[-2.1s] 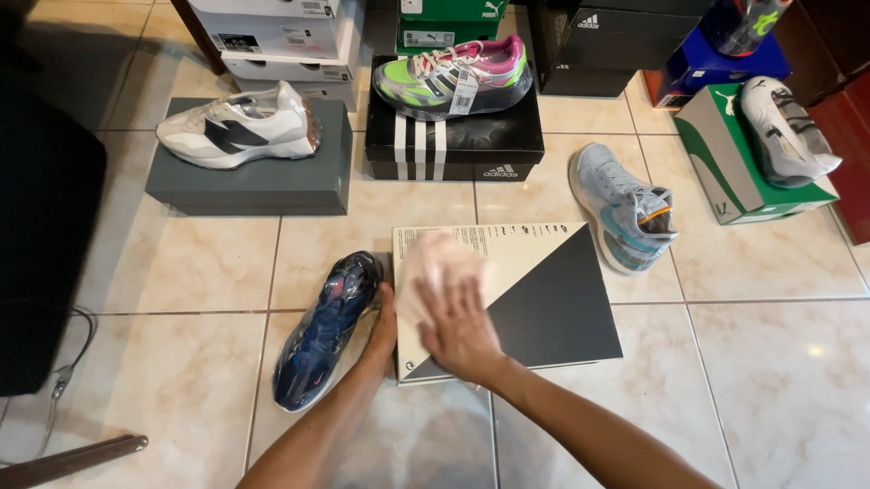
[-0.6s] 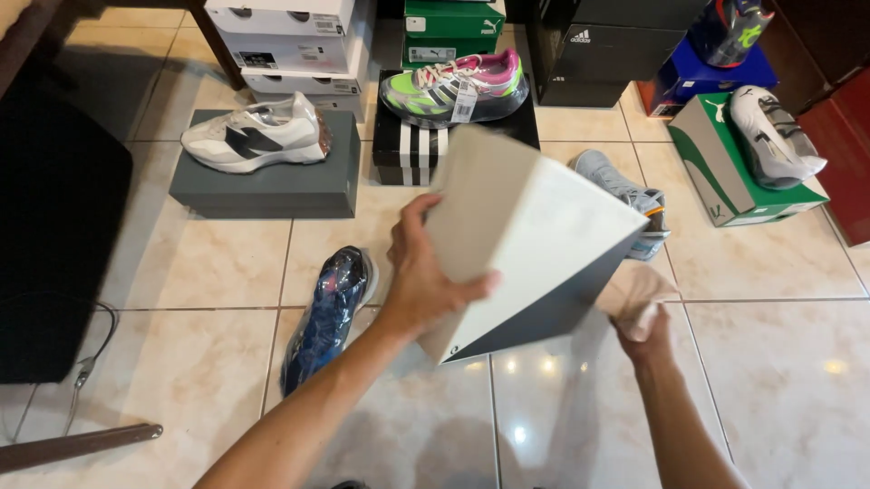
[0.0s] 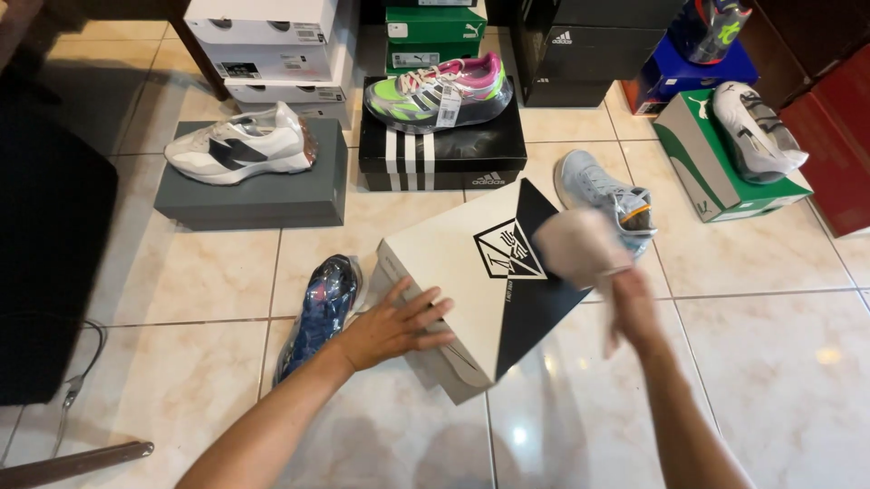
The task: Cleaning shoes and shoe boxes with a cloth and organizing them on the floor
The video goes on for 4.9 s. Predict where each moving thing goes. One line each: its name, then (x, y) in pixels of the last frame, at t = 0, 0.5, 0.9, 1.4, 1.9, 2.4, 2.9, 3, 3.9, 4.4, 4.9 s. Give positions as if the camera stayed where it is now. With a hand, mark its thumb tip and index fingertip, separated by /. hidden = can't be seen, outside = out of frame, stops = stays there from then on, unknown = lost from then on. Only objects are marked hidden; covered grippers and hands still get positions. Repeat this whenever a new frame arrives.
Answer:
black and cream shoe box: (487, 283) (470, 266) (477, 262) (471, 261) (473, 260) (483, 260) (490, 269) (498, 278) (490, 298) (501, 305) (504, 287)
pale pink cloth: (582, 250) (545, 250) (427, 256) (538, 203) (384, 228) (576, 256) (564, 337) (554, 359) (575, 257) (527, 256) (664, 378)
left hand: (426, 326)/(455, 336) (396, 300)/(399, 266) (403, 317)/(377, 290) (397, 310)/(379, 284) (393, 309)/(376, 284) (401, 313)/(385, 294) (423, 366)/(419, 359) (452, 387)/(436, 402) (471, 367)/(469, 325) (451, 392)/(434, 316) (449, 272)/(433, 219)
right hand: (609, 266)/(597, 241) (532, 282)/(532, 250) (418, 302)/(410, 266) (506, 218)/(521, 190) (385, 264)/(369, 236) (581, 236)/(589, 231) (578, 315)/(578, 320) (569, 328)/(571, 326) (558, 277)/(568, 253) (531, 295)/(518, 265) (677, 323)/(669, 338)

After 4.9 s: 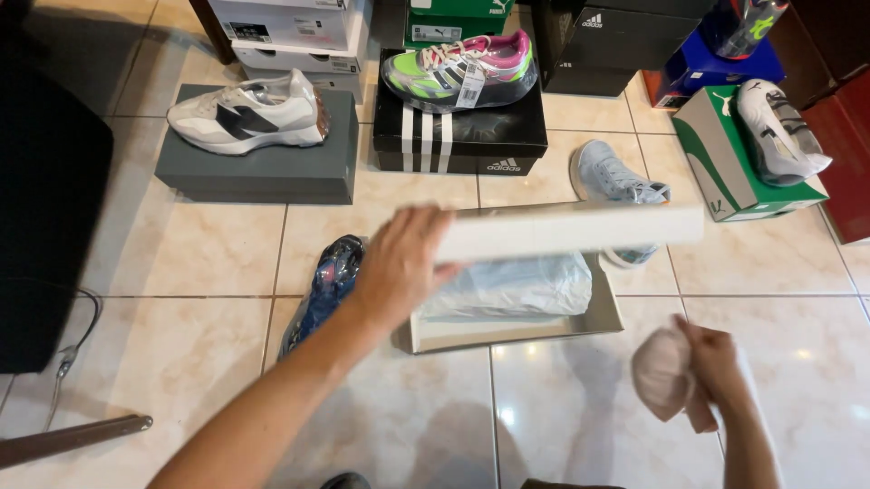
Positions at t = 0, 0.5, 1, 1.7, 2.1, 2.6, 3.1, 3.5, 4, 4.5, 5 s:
black and cream shoe box: (523, 278) (516, 261) (507, 255) (506, 249) (502, 247) (506, 241) (499, 235) (507, 235) (511, 242) stops
pale pink cloth: (666, 374) (591, 293) (589, 306) (536, 419) stops
white tissue paper: (506, 288) (493, 268) (494, 275) stops
left hand: (466, 261)/(453, 205) (470, 201)/(452, 158) (467, 193)/(449, 154) (452, 160)/(403, 124) (447, 156)/(413, 128) (447, 163)/(415, 132) (448, 167)/(416, 133) (414, 139)/(404, 145) (405, 158)/(407, 169) stops
right hand: (684, 321)/(675, 335) (511, 308)/(495, 243) (522, 309)/(503, 264) (510, 338)/(504, 308) (502, 310)/(477, 258) (509, 283)/(483, 258) (500, 330)/(478, 260) (476, 311)/(468, 276) (445, 277)/(444, 262) (523, 314)/(501, 268) (494, 271)/(490, 251)

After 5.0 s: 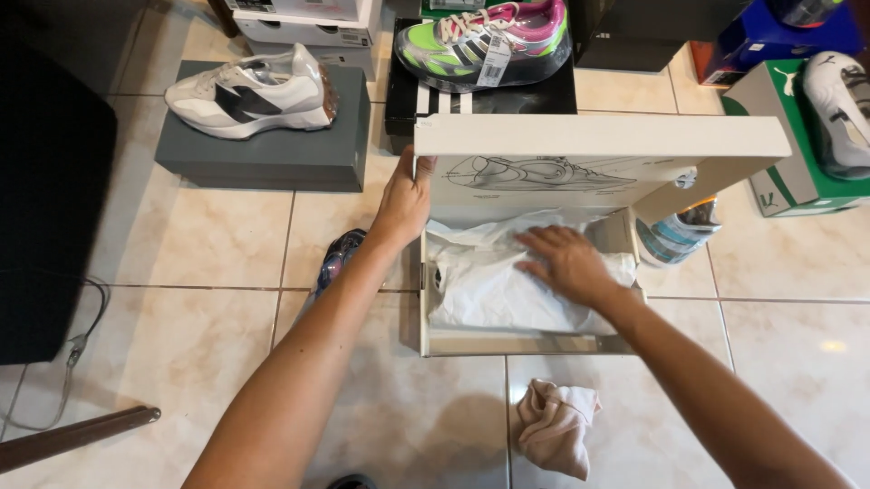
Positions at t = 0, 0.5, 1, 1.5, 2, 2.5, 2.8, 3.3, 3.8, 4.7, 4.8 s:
black and cream shoe box: (537, 242) (544, 254) (544, 259) (539, 258) (545, 282) (531, 291) (520, 273) (520, 273) (511, 249) (527, 248) (528, 247)
pale pink cloth: (556, 425) (556, 425) (556, 425) (556, 425) (556, 425) (556, 425) (556, 425) (569, 403) (580, 266) (470, 194) (416, 227)
white tissue paper: (525, 277) (525, 287) (526, 273) (519, 274) (524, 310) hidden hidden hidden hidden hidden hidden
left hand: (431, 145)/(432, 151) (433, 162)/(437, 158) (432, 170)/(433, 155) (436, 170)/(429, 153) (439, 247)/(442, 217) (432, 350)/(412, 303) (419, 325)/(392, 282) (376, 371)/(332, 333) (421, 314)/(418, 273) (431, 319)/(414, 284) (431, 319)/(413, 285)
right hand: (521, 268)/(517, 245) (588, 306)/(596, 286) (534, 265)/(527, 250) (526, 329)/(509, 256) (578, 355)/(571, 335) (650, 323)/(639, 319) (655, 323)/(655, 316) (566, 430)/(575, 405) (572, 280)/(580, 269) (466, 218)/(483, 187) (423, 258)/(426, 217)

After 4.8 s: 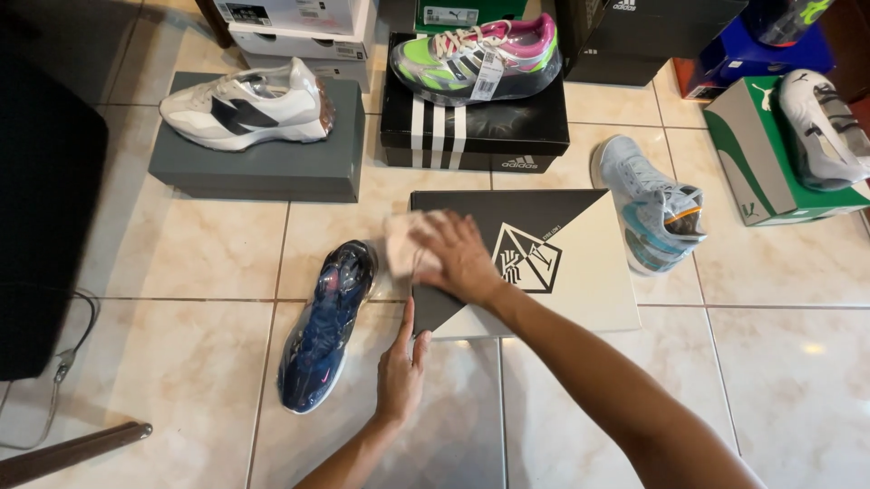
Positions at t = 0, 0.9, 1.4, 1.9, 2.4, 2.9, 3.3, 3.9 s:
black and cream shoe box: (522, 264) (519, 272) (530, 277) (530, 277) (530, 277) (504, 271) (403, 283) (194, 278)
pale pink cloth: (412, 244) (445, 304) (623, 259) (615, 261) (629, 274) (617, 285) (531, 284) (327, 275)
navy blue plastic-wrapped sneaker: (328, 326) (328, 326) (335, 314) (459, 249) (532, 246) (510, 246) stops
left hand: (427, 336)/(409, 301) (421, 339)/(406, 308) (373, 321)/(316, 280) (477, 290)/(470, 214) (509, 269)/(487, 209) (411, 303)/(394, 298) (309, 338)/(319, 319) (90, 324)/(104, 324)
right hand: (418, 274)/(420, 232) (458, 330)/(452, 293) (610, 278)/(631, 260) (602, 280)/(628, 249) (603, 278)/(634, 252) (603, 293)/(608, 291) (523, 307)/(522, 289) (335, 305)/(342, 276)

